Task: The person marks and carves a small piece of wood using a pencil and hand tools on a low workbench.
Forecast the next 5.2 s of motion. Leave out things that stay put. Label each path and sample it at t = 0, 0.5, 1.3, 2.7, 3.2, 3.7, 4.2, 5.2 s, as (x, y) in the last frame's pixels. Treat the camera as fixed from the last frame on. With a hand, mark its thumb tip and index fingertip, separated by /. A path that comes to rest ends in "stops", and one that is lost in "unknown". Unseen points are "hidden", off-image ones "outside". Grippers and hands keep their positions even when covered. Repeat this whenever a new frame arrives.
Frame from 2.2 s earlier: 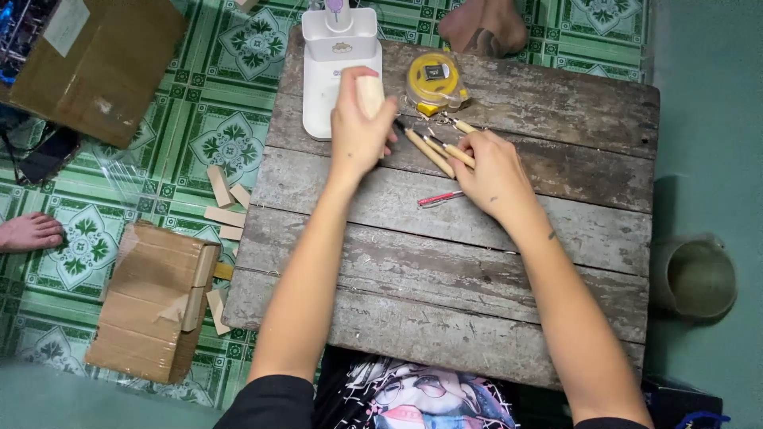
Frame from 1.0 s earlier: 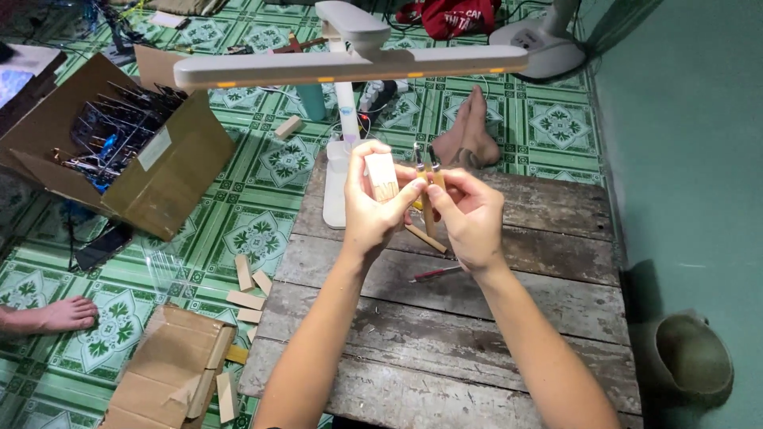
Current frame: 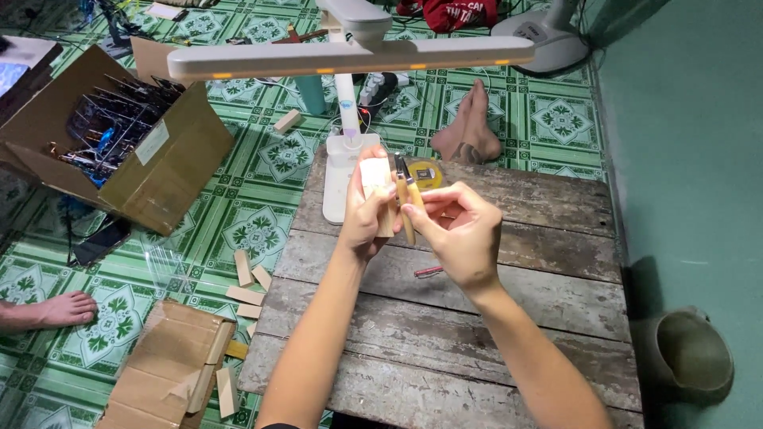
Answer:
small pale wood block: (377, 185) (359, 181) (351, 182) (402, 196) (400, 196) (383, 207) (400, 216) (412, 210)
wooden-handled carving tool: (412, 191) (442, 181) (415, 214) (455, 191) (425, 205) (414, 194) (450, 239) (511, 193)
wooden-handled carving tool: (405, 210) (389, 195) (378, 189) (433, 214) (424, 226) (406, 209) (413, 218) (408, 202)
wooden-handled carving tool: (428, 231) (428, 231) (428, 231) (447, 216) (427, 223) (397, 200) (394, 183) (392, 182)
thin red and clear pen: (433, 271) (433, 271) (433, 271) (433, 271) (433, 271) (433, 271) (433, 266) (492, 195)
left hand: (392, 181)/(380, 152) (375, 170)/(359, 148) (365, 169)/(348, 152) (406, 211)/(410, 182) (410, 209)/(402, 187) (392, 226)/(390, 196) (410, 244)/(403, 204) (429, 215)/(425, 196)
right hand: (407, 207)/(419, 195) (439, 193)/(446, 184) (422, 224)/(424, 214) (444, 227)/(466, 218) (425, 240)/(438, 230) (404, 224)/(420, 222) (441, 274)/(452, 258) (503, 197)/(512, 215)

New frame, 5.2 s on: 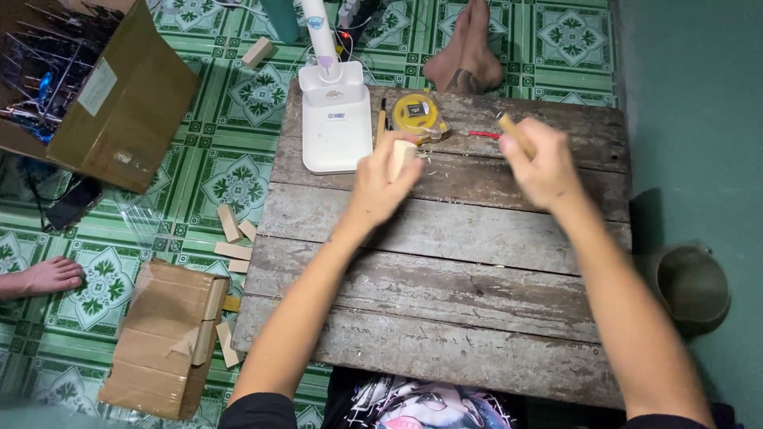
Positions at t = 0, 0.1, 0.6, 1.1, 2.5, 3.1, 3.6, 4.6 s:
small pale wood block: (401, 158) (423, 173) (399, 168) (393, 156) (405, 192) (406, 188) (407, 181) (415, 186)
wooden-handled carving tool: (513, 131) (490, 156) (508, 130) (509, 130) (427, 197) stops
wooden-handled carving tool: (397, 148) (396, 146) (390, 133) (390, 142) stops
thin red and clear pen: (491, 135) (511, 149) stops
left hand: (421, 163)/(415, 140) (436, 191)/(434, 156) (390, 184)/(401, 150) (380, 173)/(391, 147) (400, 172)/(422, 157) (420, 185)/(417, 164) (430, 183)/(423, 163) (439, 186)/(436, 167)
right hand: (504, 137)/(514, 156) (482, 163)/(492, 178) (502, 148)/(522, 154) (506, 146)/(522, 155) (425, 213)/(421, 214) (428, 211)/(427, 223) (425, 210)/(426, 228) (429, 206)/(427, 230)

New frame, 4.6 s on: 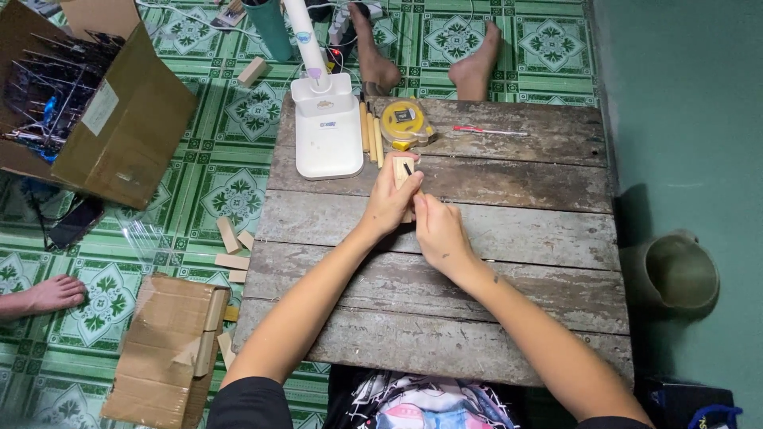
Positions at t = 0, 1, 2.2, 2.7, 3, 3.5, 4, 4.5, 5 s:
left hand: (426, 177)/(422, 160) (426, 177)/(411, 149) (427, 172)/(413, 148) (423, 166)/(416, 162) (426, 164)/(420, 157) (424, 170)/(412, 151) (425, 171)/(413, 151) (423, 168)/(418, 159) (422, 162)/(424, 161)
right hand: (417, 196)/(416, 220) (422, 196)/(423, 220) (424, 193)/(428, 220) (424, 192)/(429, 220) (426, 188)/(430, 214) (422, 196)/(431, 224) (423, 195)/(432, 221) (426, 192)/(431, 224) (425, 184)/(423, 213)

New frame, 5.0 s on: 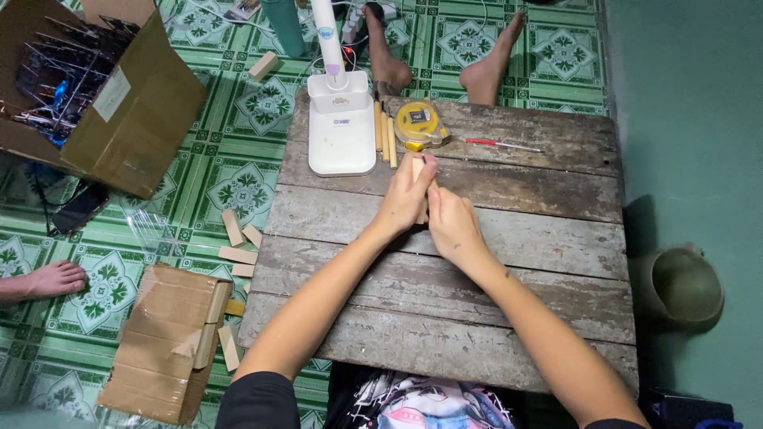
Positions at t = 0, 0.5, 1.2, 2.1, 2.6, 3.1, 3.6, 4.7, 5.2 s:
left hand: (433, 163)/(434, 163) (439, 174)/(428, 154) (441, 177)/(430, 161) (435, 161)/(432, 163) (428, 170)/(416, 150) (436, 176)/(430, 149) (434, 178)/(427, 143) (435, 178)/(424, 151) (435, 179)/(429, 160)
right hand: (435, 186)/(431, 215) (438, 195)/(444, 229) (440, 196)/(443, 229) (431, 184)/(431, 212) (436, 198)/(441, 219) (439, 199)/(437, 197) (433, 203)/(427, 175) (429, 215)/(421, 201) (430, 219)/(422, 196)

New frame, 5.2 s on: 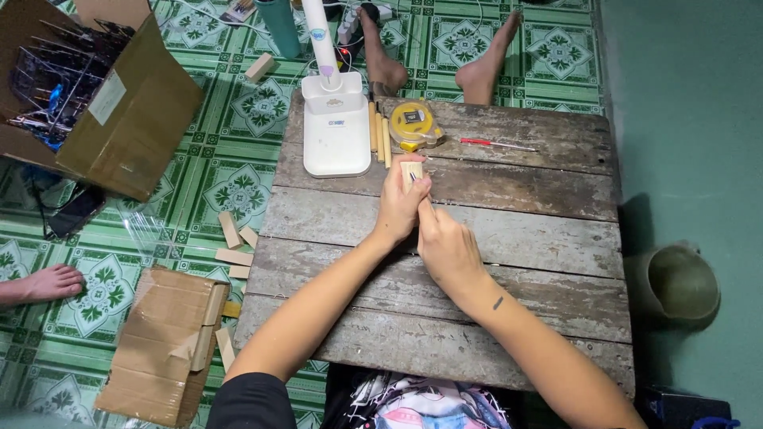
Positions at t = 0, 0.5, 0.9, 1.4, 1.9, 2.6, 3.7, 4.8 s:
small pale wood block: (411, 178) (408, 175) (408, 175) (412, 174) (411, 175) (408, 183) (399, 165) (401, 166)
left hand: (431, 180)/(425, 162) (426, 171)/(426, 162) (426, 168)/(428, 164) (433, 174)/(426, 158) (427, 170)/(427, 163) (397, 158)/(422, 152) (426, 170)/(416, 151) (426, 163)/(421, 165)
right hand: (427, 220)/(418, 198) (424, 215)/(416, 184) (426, 213)/(419, 179) (428, 215)/(421, 188) (426, 214)/(421, 182) (429, 205)/(427, 169) (416, 203)/(421, 216) (416, 195)/(420, 211)

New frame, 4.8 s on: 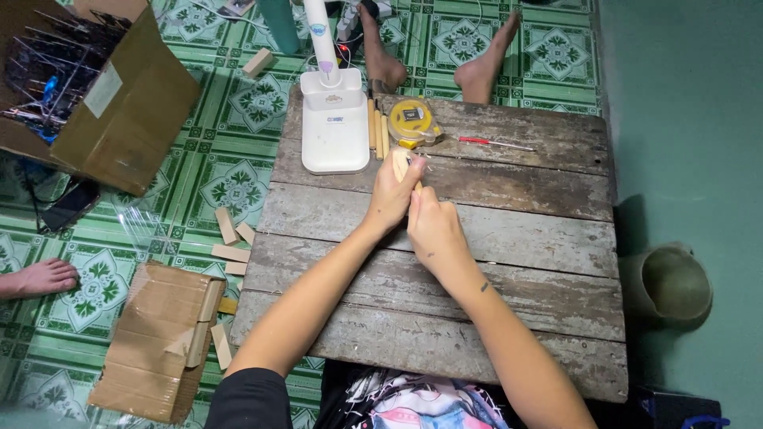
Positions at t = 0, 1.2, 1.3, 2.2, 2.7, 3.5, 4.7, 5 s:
left hand: (426, 161)/(420, 163) (431, 174)/(414, 157) (432, 177)/(414, 156) (434, 172)/(418, 166) (429, 159)/(417, 169) (433, 175)/(412, 158) (436, 175)/(416, 163) (435, 168)/(420, 169)

